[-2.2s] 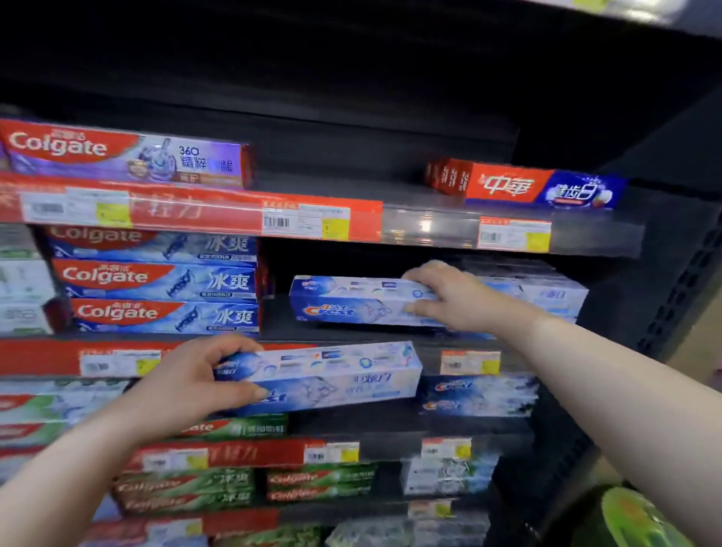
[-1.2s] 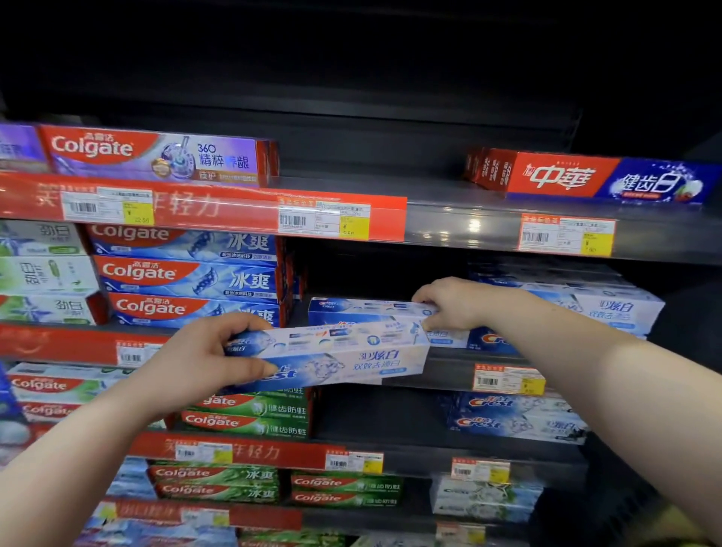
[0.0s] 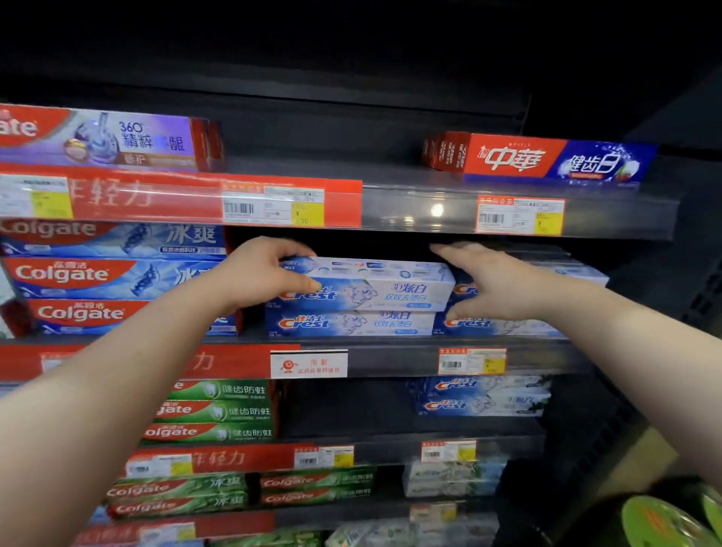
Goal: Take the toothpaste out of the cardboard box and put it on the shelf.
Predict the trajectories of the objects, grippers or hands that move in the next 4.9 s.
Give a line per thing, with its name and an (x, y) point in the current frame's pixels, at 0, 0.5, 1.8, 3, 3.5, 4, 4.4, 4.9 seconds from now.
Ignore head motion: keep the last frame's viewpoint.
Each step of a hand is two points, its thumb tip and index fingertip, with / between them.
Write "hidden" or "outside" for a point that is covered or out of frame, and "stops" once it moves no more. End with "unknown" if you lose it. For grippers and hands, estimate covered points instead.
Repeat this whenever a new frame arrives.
left hand: (320, 283)/(322, 254) (306, 300)/(307, 251) (296, 303)/(281, 237) (291, 344)/(289, 298) (287, 335)/(292, 297) (285, 357)/(267, 317) outside/(95, 516) unknown
right hand: (446, 313)/(428, 240) (424, 300)/(418, 253) (422, 307)/(416, 251) (382, 361)/(407, 313) (373, 347)/(404, 303) (394, 354)/(407, 309) (303, 458)/(296, 425) outside

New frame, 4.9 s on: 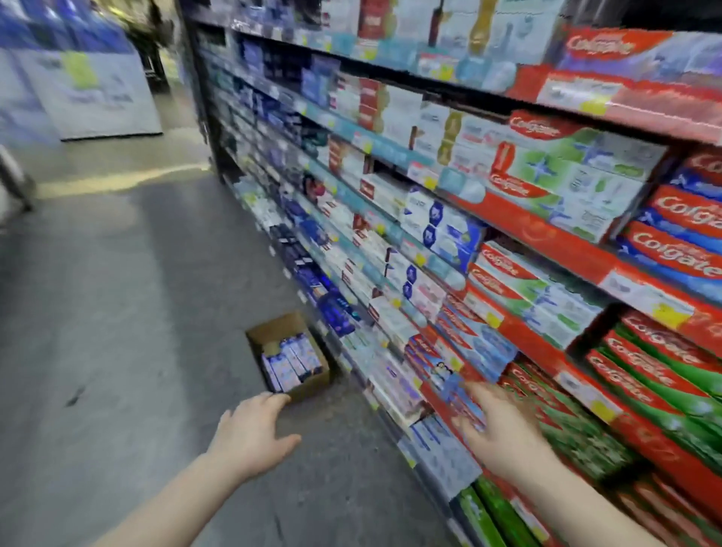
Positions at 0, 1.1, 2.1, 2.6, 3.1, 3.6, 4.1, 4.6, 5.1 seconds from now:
blue and white Crest toothpaste box: (309, 351) (309, 351) (309, 351) (309, 351) (307, 350) (308, 350) (308, 342) (308, 306) (286, 233)
blue and white Crest toothpaste box: (292, 359) (292, 359) (292, 359) (292, 359) (290, 360) (291, 365) (287, 352) (273, 310) (258, 247)
left hand: (305, 434)/(294, 393) (207, 275)/(203, 269) (270, 329)/(275, 323) (278, 347)/(285, 340) (277, 346)/(288, 339) (278, 350)/(286, 343) (275, 340)/(285, 336) (259, 297)/(272, 295) (240, 228)/(256, 221)
right hand: (453, 413)/(457, 378) (285, 279)/(294, 276) (301, 350)/(311, 347) (306, 365)/(319, 358) (306, 365)/(315, 362) (306, 365)/(316, 361) (307, 353)/(316, 353) (308, 317)/(318, 312) (279, 256)/(283, 237)

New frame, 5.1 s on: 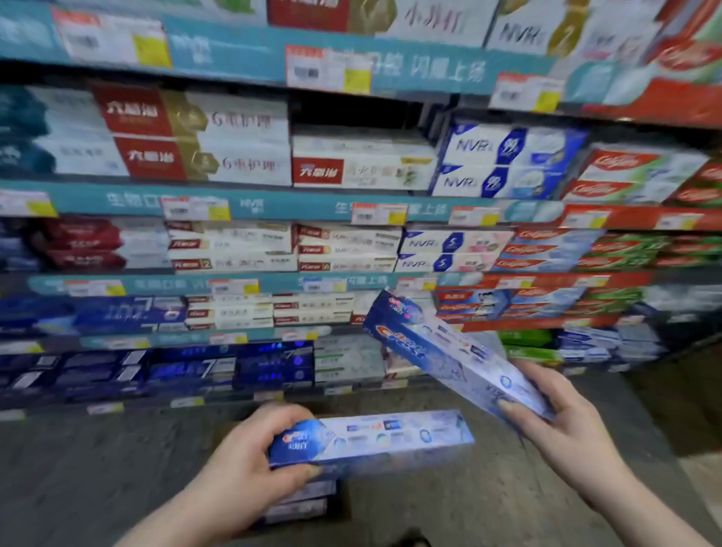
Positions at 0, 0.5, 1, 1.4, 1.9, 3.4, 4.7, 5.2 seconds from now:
blue and white Crest toothpaste box: (457, 359) outside outside outside outside outside outside outside
blue and white Crest toothpaste box: (372, 441) outside outside outside outside outside outside outside
left hand: (319, 474)/(330, 415) outside outside outside outside outside outside outside
right hand: (494, 401)/(494, 369) outside outside outside outside outside outside outside

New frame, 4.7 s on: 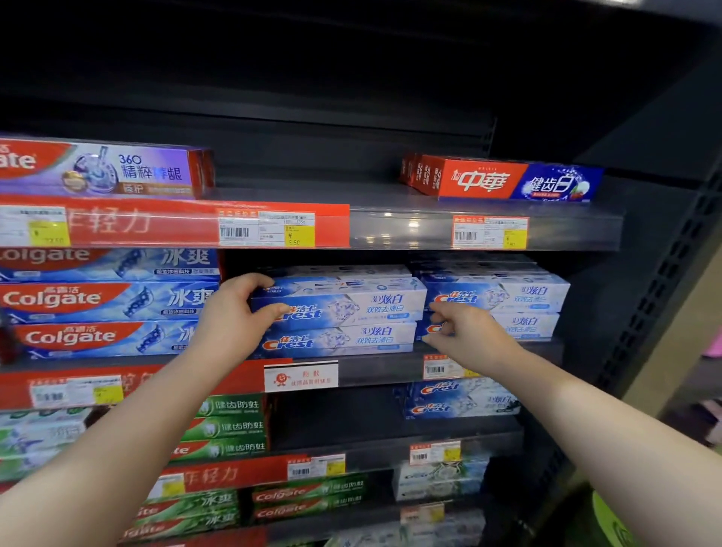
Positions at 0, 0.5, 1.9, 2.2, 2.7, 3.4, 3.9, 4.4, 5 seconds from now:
blue and white Crest toothpaste box: (336, 338) (336, 338) (334, 331) (332, 330) (322, 316) (322, 316) hidden hidden hidden
blue and white Crest toothpaste box: (337, 302) (335, 302) (325, 289) (325, 289) (325, 289) (325, 289) hidden hidden hidden
left hand: (284, 302)/(271, 278) (270, 327)/(237, 281) (264, 346)/(256, 306) (266, 344)/(261, 302) (245, 381)/(219, 343) outside unknown
right hand: (423, 333)/(424, 301) (415, 341)/(400, 313) (406, 347)/(391, 333) (405, 345)/(394, 329) (405, 350)/(395, 319) outside unknown

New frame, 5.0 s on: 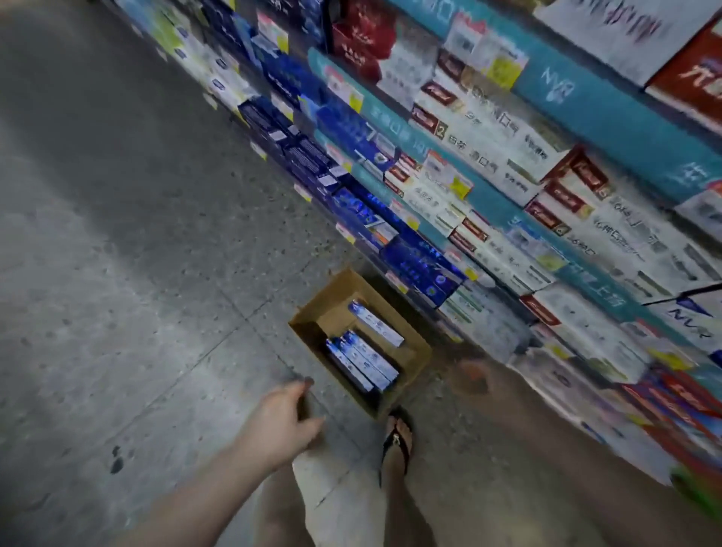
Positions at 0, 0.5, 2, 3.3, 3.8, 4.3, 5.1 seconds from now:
blue and white Crest toothpaste box: (372, 354) (372, 354) (381, 336) (401, 331) outside hidden hidden
blue and white Crest toothpaste box: (364, 364) (364, 364) (361, 364) (373, 381) (424, 509) hidden hidden
left hand: (327, 408)/(318, 374) (318, 336)/(318, 312) (341, 350)/(352, 337) (335, 366)/(356, 344) (340, 474)/(410, 428) unknown
right hand: (458, 394)/(459, 375) (392, 358)/(395, 351) (393, 362)/(400, 361) (414, 373)/(421, 352) outside unknown

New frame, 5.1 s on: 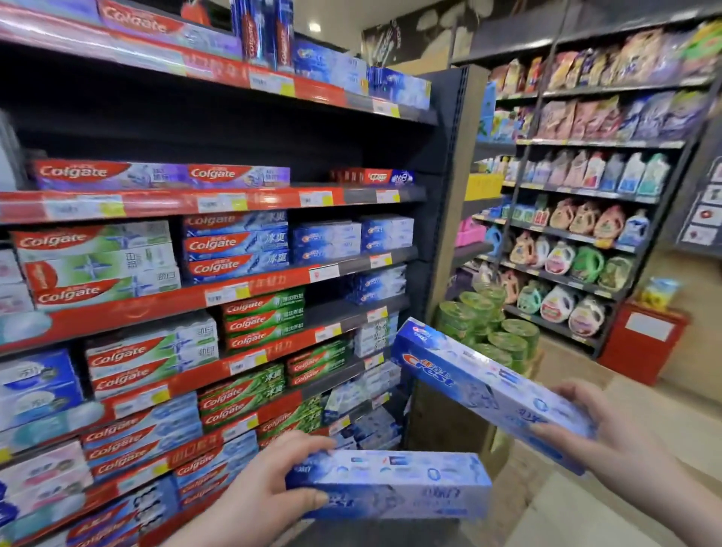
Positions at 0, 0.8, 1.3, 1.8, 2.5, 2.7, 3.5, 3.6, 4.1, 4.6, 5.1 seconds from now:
blue and white Crest toothpaste box: (494, 395) (393, 244) (352, 238) (340, 241) (337, 243) (337, 246) stops
blue and white Crest toothpaste box: (387, 485) (362, 298) (362, 273) (340, 272) (338, 274) (340, 273) (342, 230) (337, 232) (332, 239) stops
left hand: (330, 481)/(345, 428) (340, 298)/(341, 266) (357, 278)/(346, 261) (325, 281)/(326, 256) (323, 281)/(324, 255) (323, 281)/(329, 254) (331, 234)/(332, 218) (324, 234)/(323, 219) (317, 236)/(311, 223) (312, 240)/(304, 222) (310, 257)/(292, 249)
right hand: (522, 431)/(535, 405) (411, 251)/(408, 244) (364, 241)/(357, 228) (351, 244)/(344, 231) (347, 243)/(343, 232) (348, 246)/(344, 236) (376, 228)/(369, 225) (378, 228)/(371, 227) (374, 234)/(368, 232) (370, 237)/(363, 234) (367, 247)/(371, 253)

